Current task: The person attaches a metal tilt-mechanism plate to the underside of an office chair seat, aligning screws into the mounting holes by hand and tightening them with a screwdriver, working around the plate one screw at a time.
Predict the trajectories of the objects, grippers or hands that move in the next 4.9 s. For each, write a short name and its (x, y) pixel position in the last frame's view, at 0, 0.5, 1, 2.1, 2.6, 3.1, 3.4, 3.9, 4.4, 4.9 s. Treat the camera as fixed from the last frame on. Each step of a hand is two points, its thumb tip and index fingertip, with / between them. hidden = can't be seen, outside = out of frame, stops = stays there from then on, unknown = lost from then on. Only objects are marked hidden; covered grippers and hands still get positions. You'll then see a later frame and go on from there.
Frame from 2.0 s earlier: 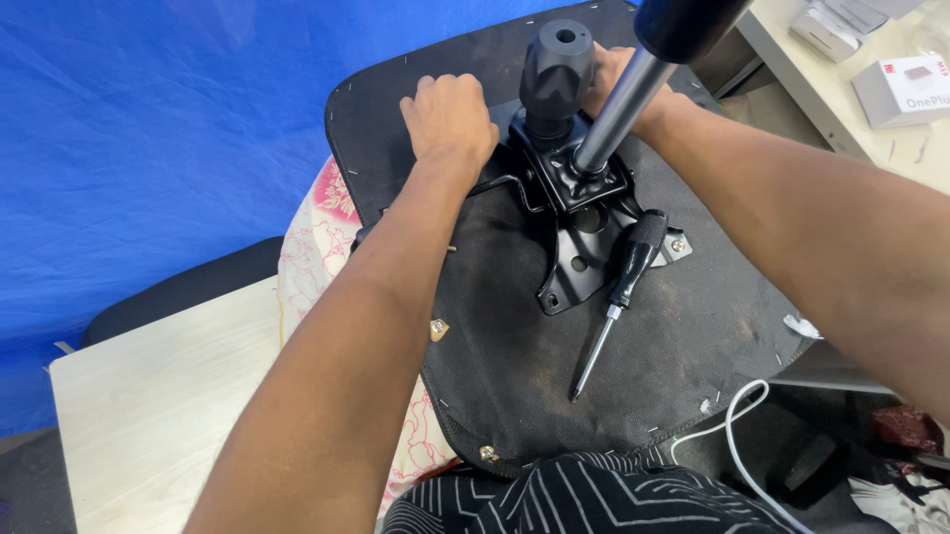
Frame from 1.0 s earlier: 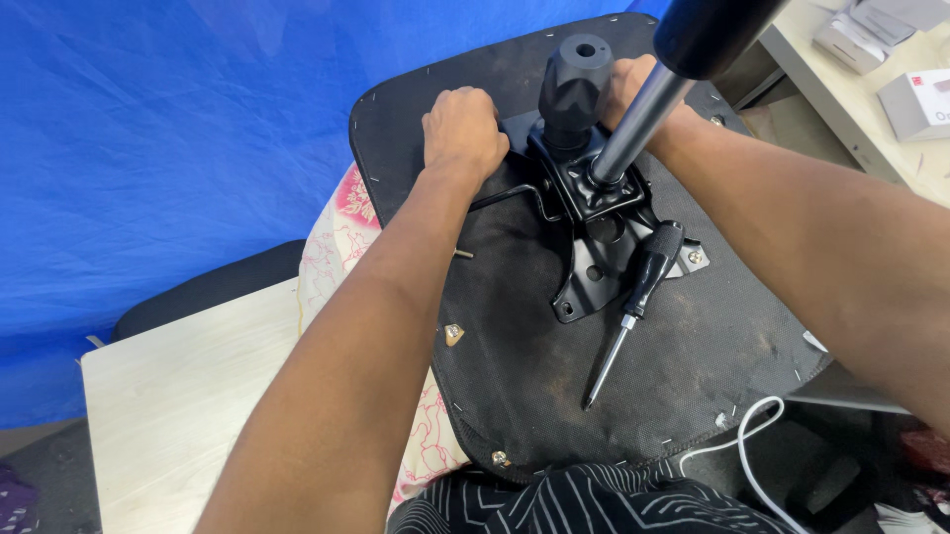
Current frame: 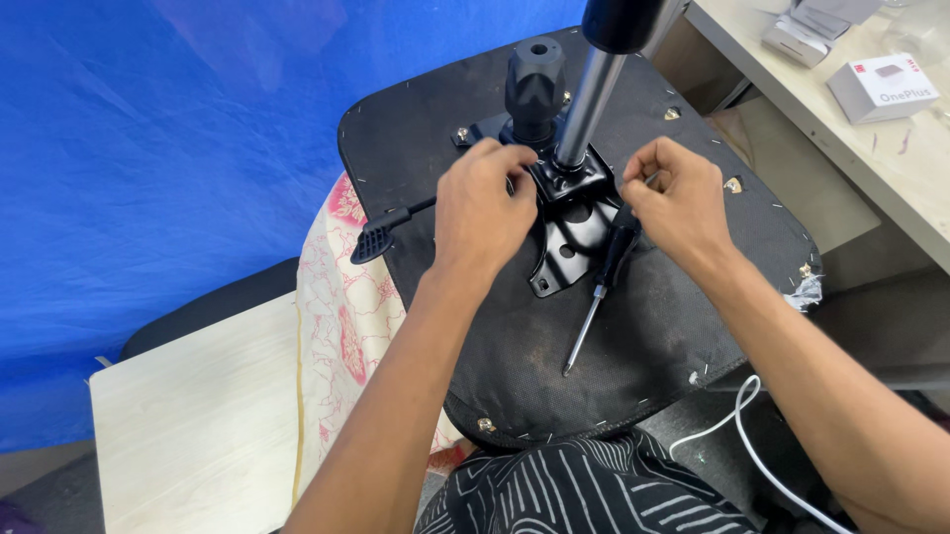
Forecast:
black-handled screwdriver: (606, 279) (631, 288) (639, 272) (470, 61) (459, 69) (458, 68) (456, 74) (451, 68) stops
left hand: (521, 175)/(529, 159) (601, 326)/(571, 293) (569, 361)/(580, 337) (457, 137)/(449, 94) (461, 144)/(458, 139) (460, 144)/(460, 136) (461, 145)/(458, 134) (461, 135)/(454, 140) (457, 140)/(453, 137) (455, 145)/(455, 140)
right hand: (632, 187)/(632, 181) (638, 236)/(683, 224) (681, 216)/(680, 213) (454, 36)/outside (436, 35)/outside (427, 40)/outside (434, 43)/outside (428, 29)/outside (424, 29)/outside (438, 45)/outside

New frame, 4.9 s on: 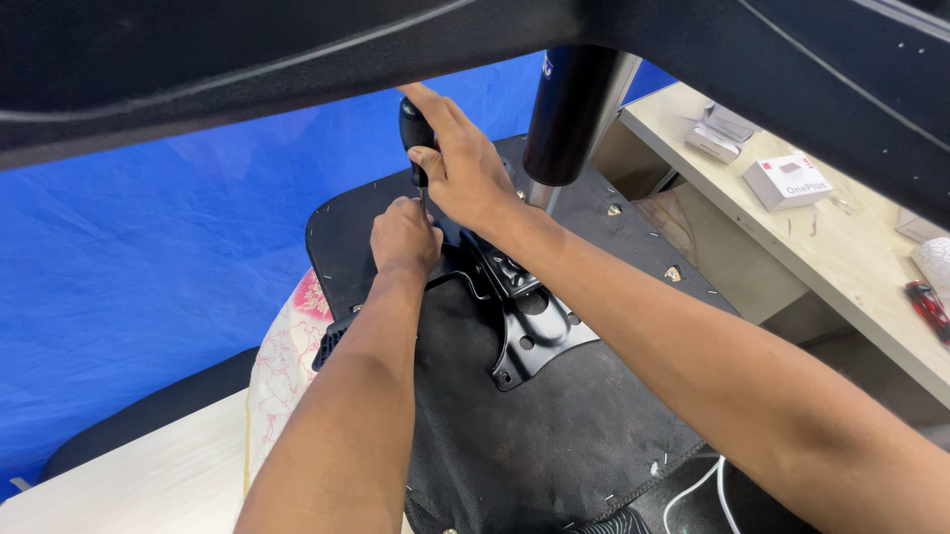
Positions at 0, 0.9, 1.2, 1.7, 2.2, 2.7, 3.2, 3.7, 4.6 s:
left hand: (427, 225)/(427, 220) (428, 228)/(421, 228) (429, 227)/(417, 225) (441, 222)/(423, 226) (430, 230)/(429, 217) (428, 222)/(429, 213) (433, 201)/(429, 206) (435, 187)/(405, 165) (433, 184)/(418, 184)
right hand: (412, 149)/(403, 81) (418, 159)/(420, 86) (414, 162)/(417, 88) (402, 170)/(403, 93) (404, 157)/(416, 83) (415, 169)/(410, 93) (415, 176)/(423, 93) (409, 168)/(430, 88) (401, 170)/(431, 102)

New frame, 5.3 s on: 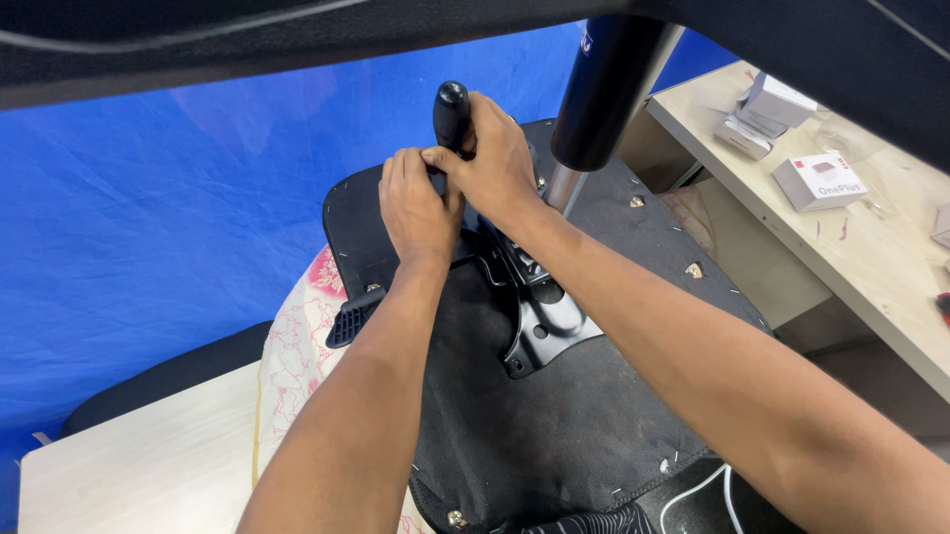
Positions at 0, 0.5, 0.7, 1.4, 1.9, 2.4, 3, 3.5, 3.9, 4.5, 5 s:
right hand: (424, 155)/(460, 131) (429, 151)/(461, 110) (426, 149)/(465, 119) (442, 157)/(450, 77) (428, 154)/(443, 127) (438, 161)/(445, 132) (434, 162)/(436, 115) (429, 154)/(446, 134) (433, 156)/(439, 119) (435, 152)/(452, 50) (425, 152)/(439, 126)

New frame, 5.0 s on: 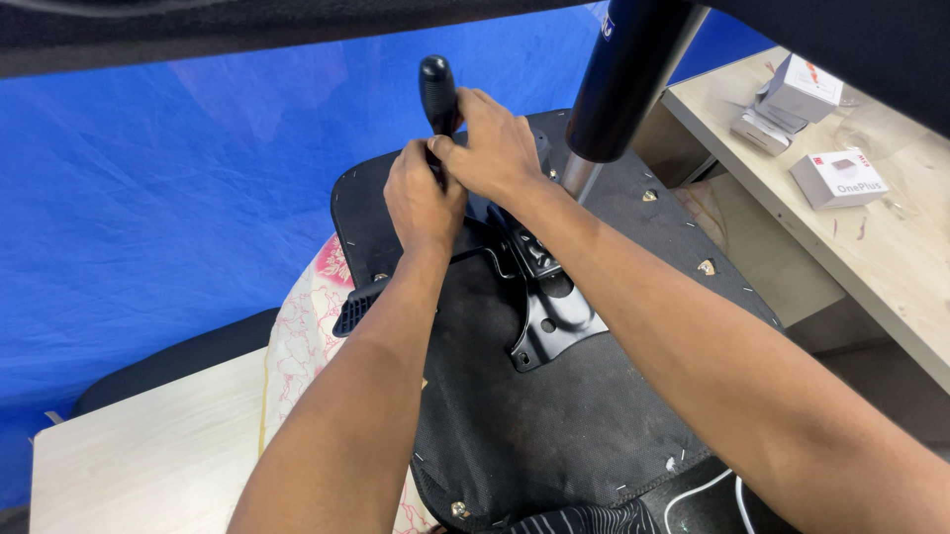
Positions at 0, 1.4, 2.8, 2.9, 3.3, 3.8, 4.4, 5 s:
right hand: (434, 142)/(448, 115) (441, 140)/(447, 105) (438, 146)/(454, 121) (447, 144)/(448, 113) (438, 149)/(462, 129) (433, 148)/(449, 115) (438, 154)/(455, 117) (441, 153)/(455, 110)

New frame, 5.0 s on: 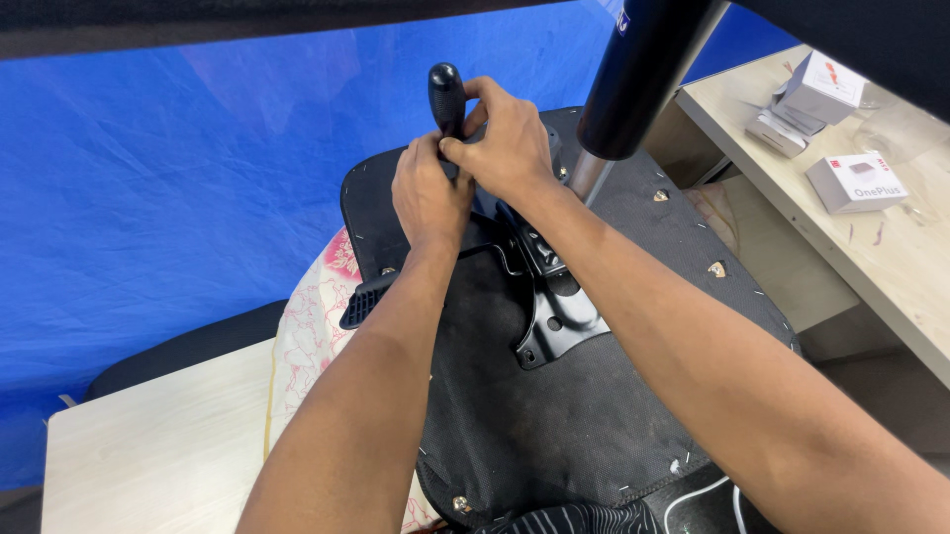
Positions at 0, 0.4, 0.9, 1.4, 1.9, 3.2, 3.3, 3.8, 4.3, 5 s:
left hand: (466, 157)/(444, 136) (466, 155)/(452, 155) (462, 153)/(452, 143) (462, 152)/(445, 140) (470, 151)/(449, 137) (462, 195)/(452, 188) (461, 195)/(448, 189) (455, 197)/(449, 185) (467, 193)/(450, 189) (460, 188)/(461, 181)
right hand: (450, 149)/(464, 106) (449, 144)/(467, 128) (455, 146)/(458, 123) (446, 144)/(473, 114) (446, 140)/(473, 96) (444, 139)/(461, 117) (445, 139)/(464, 117) (441, 145)/(471, 120) (438, 137)/(474, 112) (438, 131)/(474, 115)

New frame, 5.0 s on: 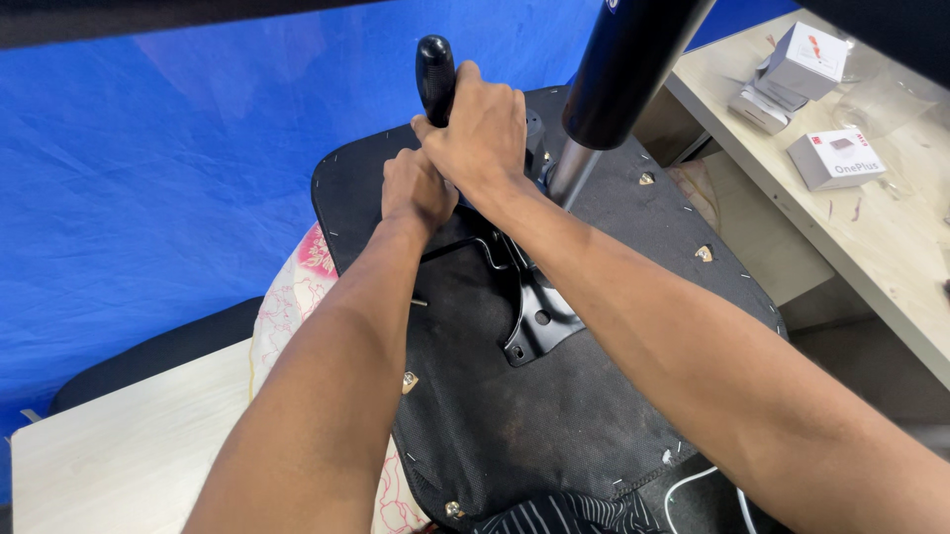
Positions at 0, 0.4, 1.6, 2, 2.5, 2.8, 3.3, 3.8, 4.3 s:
black-handled screwdriver: (439, 116) (440, 115) (443, 116) (449, 113) (460, 135) (497, 185) (531, 266) (599, 362) (664, 324)
left hand: (443, 177)/(444, 170) (445, 185)/(445, 174) (444, 188)/(442, 183) (450, 185)/(446, 183) (437, 185)/(439, 178) (444, 181)/(436, 180) (429, 219)/(432, 207) (474, 240)/(439, 256) (499, 314)/(492, 293)
right hand: (417, 117)/(454, 100) (420, 114)/(453, 96) (421, 126)/(457, 109) (425, 120)/(456, 99) (438, 147)/(456, 126) (445, 196)/(466, 172) (506, 268)/(521, 249) (571, 353)/(598, 348) (636, 325)/(674, 315)

